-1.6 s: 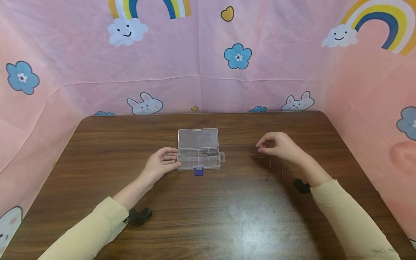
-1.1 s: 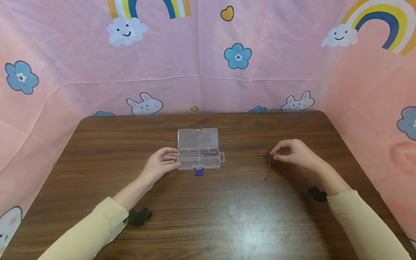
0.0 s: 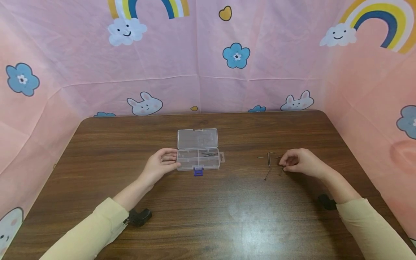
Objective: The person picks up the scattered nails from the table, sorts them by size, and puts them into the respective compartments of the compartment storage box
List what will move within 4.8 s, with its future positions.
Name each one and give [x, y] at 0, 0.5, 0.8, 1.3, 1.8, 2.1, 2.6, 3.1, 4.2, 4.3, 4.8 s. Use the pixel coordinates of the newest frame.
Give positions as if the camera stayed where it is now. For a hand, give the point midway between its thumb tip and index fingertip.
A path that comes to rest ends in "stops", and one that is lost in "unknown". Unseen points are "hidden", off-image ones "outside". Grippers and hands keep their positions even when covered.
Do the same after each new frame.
long metal nail: [281, 168] [279, 168] [277, 167] [265, 159] [244, 153] [234, 150] [220, 150] [210, 151] [205, 156] hidden hidden
right hand: [276, 167] [275, 169] [275, 167] [263, 160] [241, 154] [231, 151] [217, 151] [208, 151] [201, 155] [202, 155] [221, 150]

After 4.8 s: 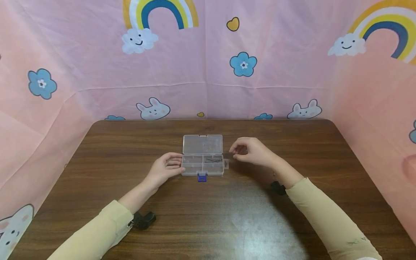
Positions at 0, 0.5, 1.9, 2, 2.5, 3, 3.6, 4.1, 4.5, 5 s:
long metal nail: [270, 181] [270, 181] [272, 184] [272, 184] [272, 185] [270, 182] [262, 171] [248, 166] [236, 162] [222, 158]
right hand: [226, 154] [247, 156] [268, 183] [268, 183] [268, 183] [269, 182] [259, 170] [245, 166] [234, 162] [222, 158]

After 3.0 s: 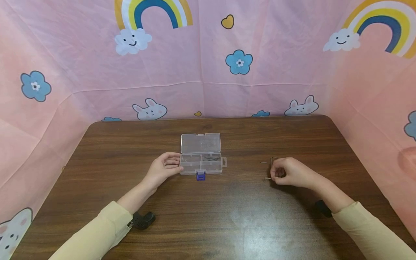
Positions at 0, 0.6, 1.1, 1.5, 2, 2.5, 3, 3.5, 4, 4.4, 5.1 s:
long metal nail: [268, 179] [259, 168] [246, 163] [234, 160] [220, 156] [212, 157] [210, 157] hidden hidden hidden hidden
right hand: [267, 179] [257, 168] [243, 163] [232, 161] [220, 156] [211, 155] [208, 155] [211, 154] [229, 150] [243, 150] [263, 158]

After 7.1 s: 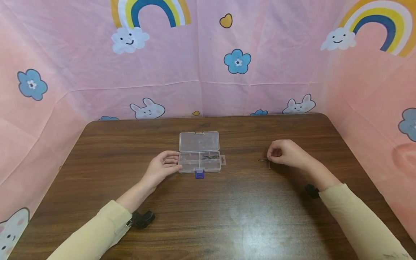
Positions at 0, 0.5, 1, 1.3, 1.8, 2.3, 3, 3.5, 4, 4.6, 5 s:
long metal nail: [266, 159] [253, 150] [237, 147] [226, 147] [215, 150] [210, 153] hidden hidden hidden hidden hidden
right hand: [263, 158] [251, 150] [234, 146] [224, 146] [214, 148] [208, 151] [210, 151] [225, 148] [242, 151] [254, 155] [259, 158]

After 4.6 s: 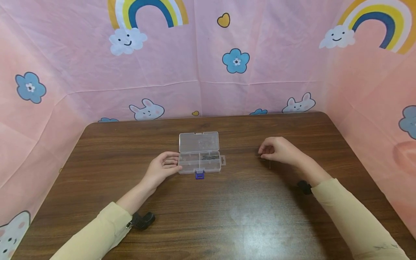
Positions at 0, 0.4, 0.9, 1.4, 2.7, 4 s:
long metal nail: [270, 163] [270, 163] [272, 163] [268, 159] [256, 155] [215, 151]
right hand: [254, 155] [259, 157] [263, 158] [262, 160] [252, 154] [212, 149]

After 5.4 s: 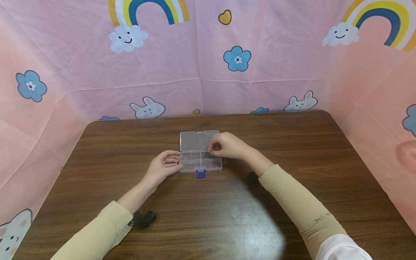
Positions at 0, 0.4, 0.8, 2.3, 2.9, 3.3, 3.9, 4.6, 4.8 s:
small metal nail: hidden hidden hidden hidden [262, 159] [262, 160] [260, 159] [234, 154] [224, 155]
right hand: [204, 152] [205, 152] [215, 150] [253, 157] [256, 160] [256, 161] [255, 160] [230, 155] [221, 156]

